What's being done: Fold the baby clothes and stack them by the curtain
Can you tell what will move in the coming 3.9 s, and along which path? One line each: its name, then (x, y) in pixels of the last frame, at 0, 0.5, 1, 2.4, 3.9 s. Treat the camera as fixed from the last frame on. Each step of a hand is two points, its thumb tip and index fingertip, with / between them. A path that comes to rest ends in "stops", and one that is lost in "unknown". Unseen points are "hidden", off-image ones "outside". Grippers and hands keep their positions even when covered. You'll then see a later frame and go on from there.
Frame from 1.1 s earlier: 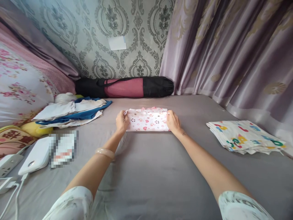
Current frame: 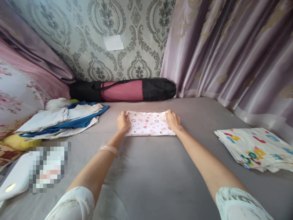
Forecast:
left hand: (127, 115)/(128, 115) (126, 116)/(124, 117) (144, 122)/(143, 116) (135, 122)/(130, 117) (145, 123)/(144, 115)
right hand: (166, 114)/(167, 114) (169, 115)/(169, 115) (147, 122)/(144, 115) (159, 122)/(161, 115) (148, 122)/(147, 115)

